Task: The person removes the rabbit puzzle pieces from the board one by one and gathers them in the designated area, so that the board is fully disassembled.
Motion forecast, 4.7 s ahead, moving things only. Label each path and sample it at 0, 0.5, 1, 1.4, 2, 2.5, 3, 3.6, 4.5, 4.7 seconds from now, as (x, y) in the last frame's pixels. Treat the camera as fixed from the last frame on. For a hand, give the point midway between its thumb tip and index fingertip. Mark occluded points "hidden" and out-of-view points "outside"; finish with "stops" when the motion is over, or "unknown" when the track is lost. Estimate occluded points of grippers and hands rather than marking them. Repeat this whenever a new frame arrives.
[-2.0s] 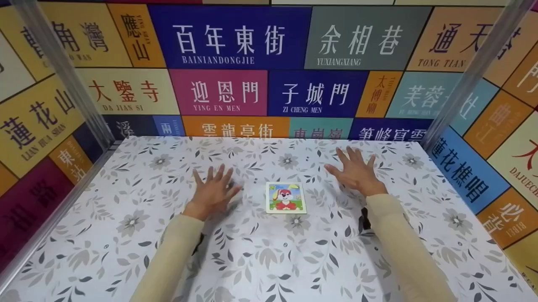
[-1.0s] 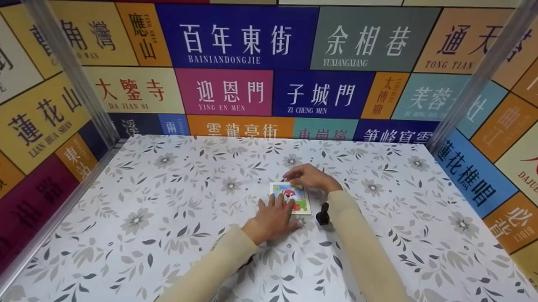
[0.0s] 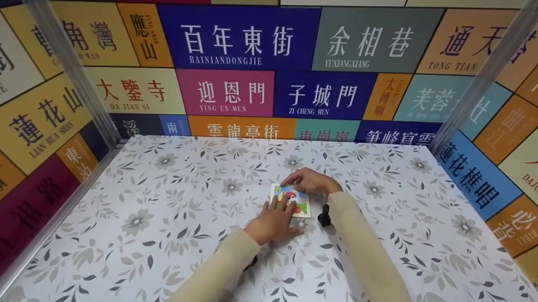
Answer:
blue and green corner puzzle piece: (280, 190) (280, 190) (280, 190) (280, 190) (279, 189) (282, 182) (313, 180) (327, 193) hidden hidden
right hand: (295, 184) (295, 183) (296, 183) (293, 183) (294, 182) (292, 175) (322, 172) (335, 182) (308, 176) (306, 176)

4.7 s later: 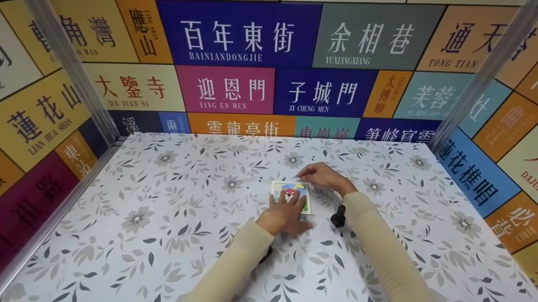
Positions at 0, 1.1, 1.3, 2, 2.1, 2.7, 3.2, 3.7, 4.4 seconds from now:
blue puzzle piece with red rabbit ears: (289, 187) (289, 187) (289, 187) (289, 187) (289, 187) (289, 186) (293, 181) (333, 179) (340, 190)
right hand: (306, 173) (300, 177) (298, 178) (297, 179) (298, 179) (296, 178) (301, 174) (340, 171) (347, 181)

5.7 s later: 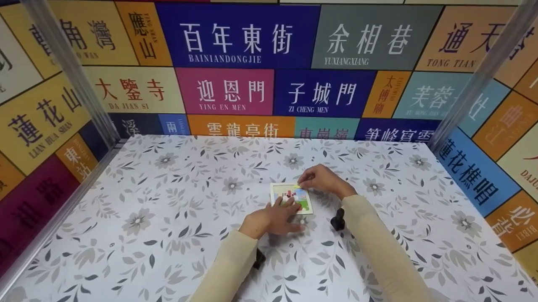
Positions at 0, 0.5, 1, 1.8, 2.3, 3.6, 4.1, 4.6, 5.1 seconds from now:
blue and yellow corner puzzle piece: (300, 190) (300, 192) (301, 192) (300, 193) (300, 191) (358, 190) stops
right hand: (304, 181) (302, 185) (305, 186) (304, 186) (304, 184) (362, 184) (359, 178) (336, 174) (306, 175)

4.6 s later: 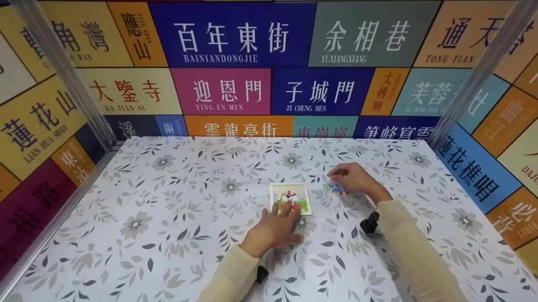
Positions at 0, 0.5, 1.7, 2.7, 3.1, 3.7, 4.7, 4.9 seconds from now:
puzzle piece with yellow stripe: (279, 198) (279, 198) (279, 198) (282, 192) (313, 179) (329, 197) (327, 201) hidden
right hand: (335, 173) (305, 174) (290, 186) (292, 182) (321, 172) (338, 191) (325, 186) (319, 185)

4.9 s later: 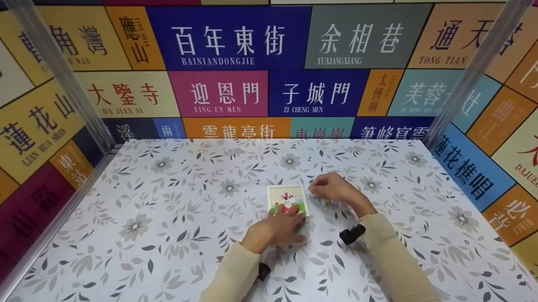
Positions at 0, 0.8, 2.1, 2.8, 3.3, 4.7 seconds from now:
rabbit face puzzle piece: (287, 198) (287, 198) (286, 197) (286, 197) (288, 194) (343, 198)
right hand: (316, 185) (295, 187) (293, 188) (292, 188) (295, 185) (349, 191)

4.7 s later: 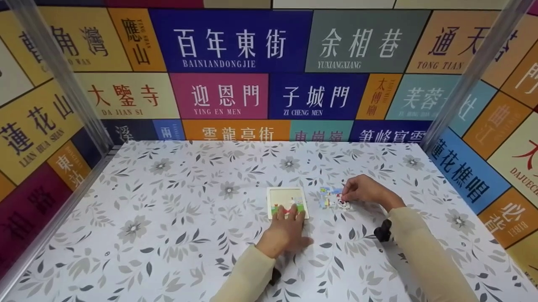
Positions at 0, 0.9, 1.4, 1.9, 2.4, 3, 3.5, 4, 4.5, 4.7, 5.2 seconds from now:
pale blue and green edge puzzle piece: (298, 201) (298, 201) (298, 201) (298, 202) (298, 201) (300, 194) (347, 190) (354, 202) stops
right hand: (348, 194) (306, 185) (299, 189) (299, 194) (299, 193) (305, 185) (352, 186) (359, 195) (343, 176) (326, 176) (291, 191)

